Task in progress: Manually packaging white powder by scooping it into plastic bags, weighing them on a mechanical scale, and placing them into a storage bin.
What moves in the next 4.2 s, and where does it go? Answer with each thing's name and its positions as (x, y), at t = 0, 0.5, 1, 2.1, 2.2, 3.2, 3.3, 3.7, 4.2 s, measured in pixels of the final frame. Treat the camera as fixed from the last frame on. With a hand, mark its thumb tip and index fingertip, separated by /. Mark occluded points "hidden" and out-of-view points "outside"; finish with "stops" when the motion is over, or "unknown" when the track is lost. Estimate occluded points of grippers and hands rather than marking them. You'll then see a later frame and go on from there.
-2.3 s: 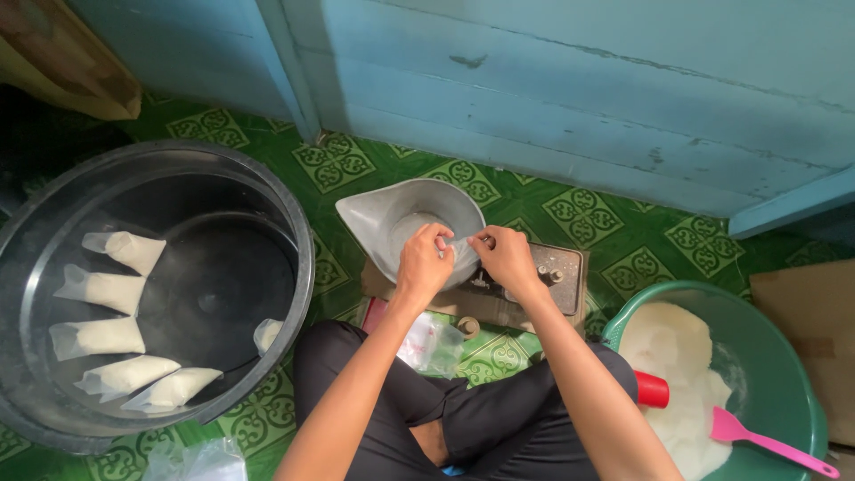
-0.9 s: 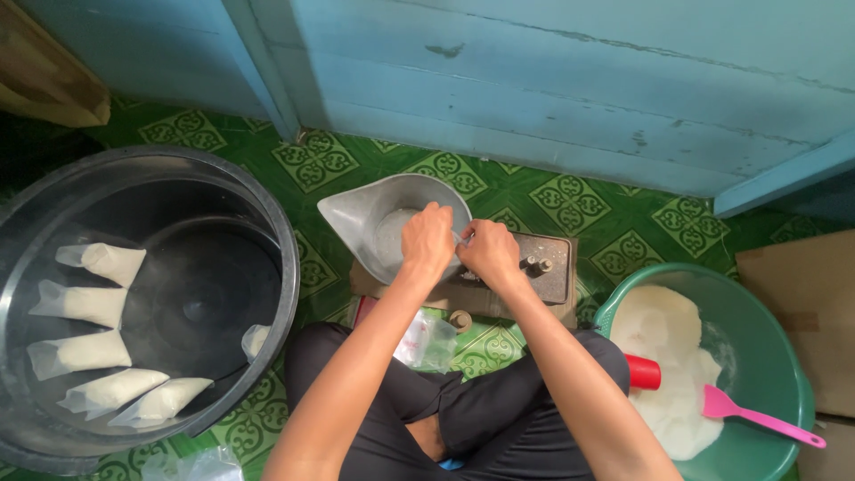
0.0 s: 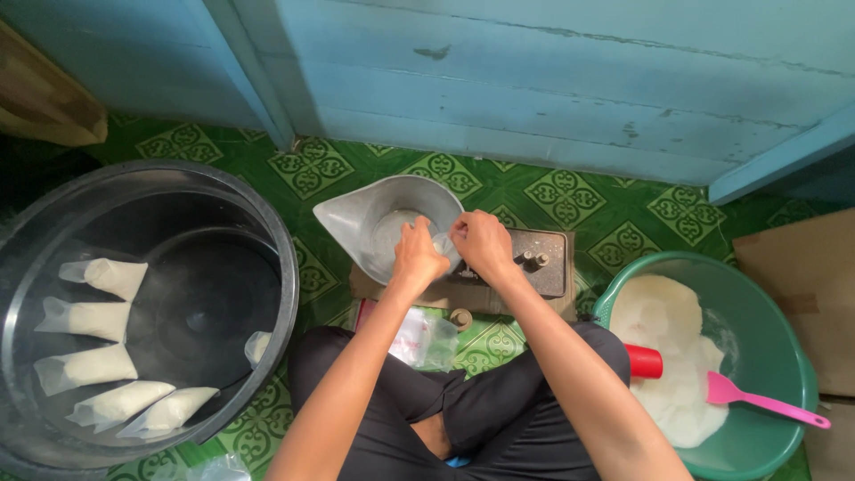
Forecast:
red plastic cup: (643, 362) (643, 362) (643, 362) (656, 359) (653, 358) (699, 353) (689, 351) (684, 351) (704, 361)
left hand: (433, 260)/(425, 225) (441, 248)/(424, 217) (464, 249)/(463, 235) (505, 467)/(472, 408) (504, 466)/(472, 408) (509, 467)/(476, 408) (511, 468)/(475, 408) (510, 470)/(476, 409) (491, 455)/(467, 409)
right hand: (456, 238)/(458, 236) (460, 242)/(465, 236) (480, 258)/(482, 243) (626, 359)/(678, 360) (624, 363)/(674, 358) (672, 354)/(702, 356) (663, 355)/(698, 355) (679, 353)/(697, 361) (707, 365)/(713, 367)

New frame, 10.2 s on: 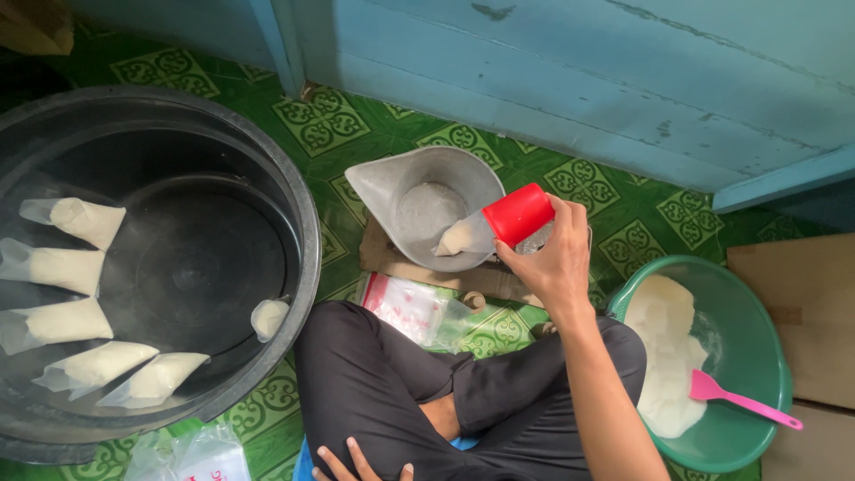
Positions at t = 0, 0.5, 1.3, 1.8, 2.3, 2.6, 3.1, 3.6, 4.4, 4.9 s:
red plastic cup: (518, 214) (517, 217) (521, 226) (518, 220) (529, 223) (581, 248) (692, 345) (698, 387) (703, 386) (639, 371)
right hand: (504, 244)/(545, 197) (502, 245)/(548, 199) (518, 238)/(553, 217) (506, 246)/(552, 203) (528, 238)/(562, 215) (596, 258)/(611, 242) (721, 361)/(737, 346) (731, 405)/(747, 391) (709, 397)/(765, 388) (644, 388)/(684, 379)

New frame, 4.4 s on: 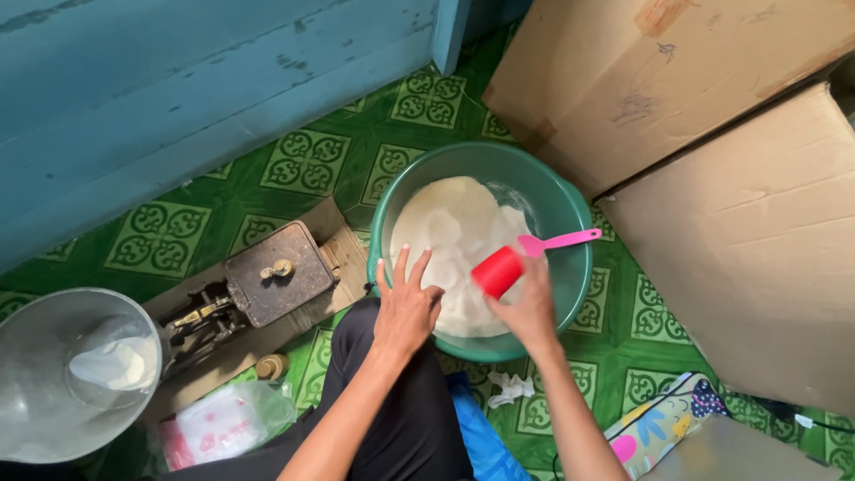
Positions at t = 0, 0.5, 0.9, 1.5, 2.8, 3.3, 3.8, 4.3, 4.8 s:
clear plastic bag of white powder: (118, 365) (118, 365) (118, 365) (118, 365) (35, 411) outside (69, 474) (47, 417) (112, 373)
red plastic cup: (497, 271) (469, 282) (468, 282) (464, 293) stops
left hand: (437, 300)/(437, 296) (437, 300)/(429, 290) (452, 296)/(430, 306) (327, 429)/(313, 417) outside (161, 478)/(86, 448) (115, 458)/(33, 443) (15, 432)/outside (75, 391)/(69, 369)
right hand: (482, 296)/(518, 249) (461, 308)/(488, 271) (495, 276)/(496, 294) (413, 307)/(418, 280) outside outside outside/(2, 474) (13, 398)/(18, 394) (107, 358)/(110, 348)

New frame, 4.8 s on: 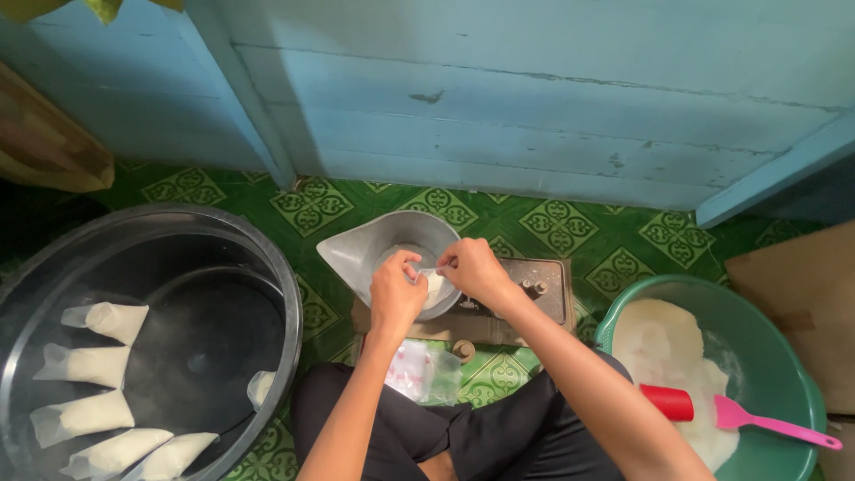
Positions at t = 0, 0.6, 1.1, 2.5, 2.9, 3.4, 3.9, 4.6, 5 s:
clear plastic bag of white powder: (432, 283) (449, 277) stops
red plastic cup: (667, 402) (667, 402) (667, 402) (667, 402) (679, 399) (716, 375) (701, 372) (700, 390) (709, 397)
left hand: (418, 280)/(419, 265) (438, 280)/(437, 268) (442, 281)/(438, 268) (533, 352)/(535, 333) outside/(533, 430) outside/(532, 429) outside/(521, 432) outside/(523, 430) outside/(523, 429)
right hand: (443, 273)/(443, 267) (452, 272)/(455, 264) (468, 274)/(464, 262) (699, 367)/(711, 357) (645, 404)/(692, 404) (679, 390)/(729, 375) (670, 383)/(709, 372) (676, 391)/(698, 402) (707, 405)/(714, 409)

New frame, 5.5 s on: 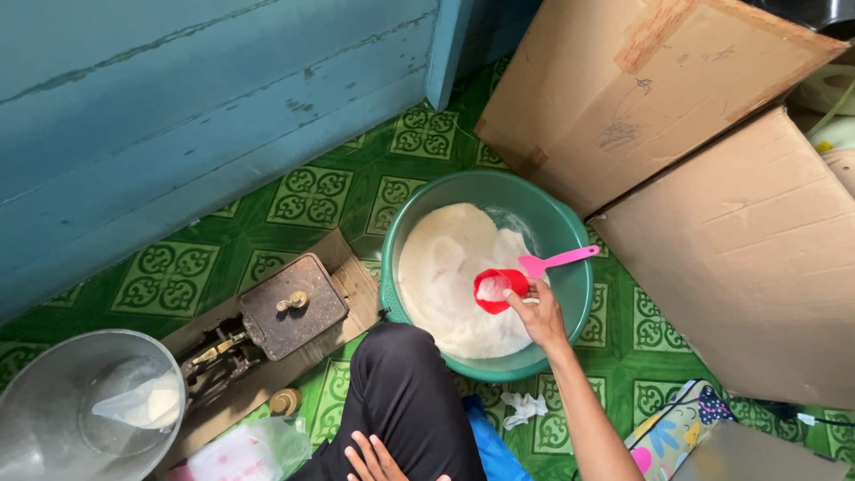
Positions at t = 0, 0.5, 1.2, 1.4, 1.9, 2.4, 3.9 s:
red plastic cup: (500, 290) (501, 290) (504, 306) (504, 305) (503, 299) (502, 300) (510, 305)
left hand: (439, 468)/(372, 436) (449, 449)/(395, 405) (473, 345)/(479, 298) (475, 346)/(478, 295) (472, 349)/(481, 317) (471, 352)/(487, 324) (452, 331)/(458, 313)
right hand: (507, 296)/(519, 281) (505, 300)/(523, 279) (509, 319)/(524, 288) (508, 320)/(525, 288) stops

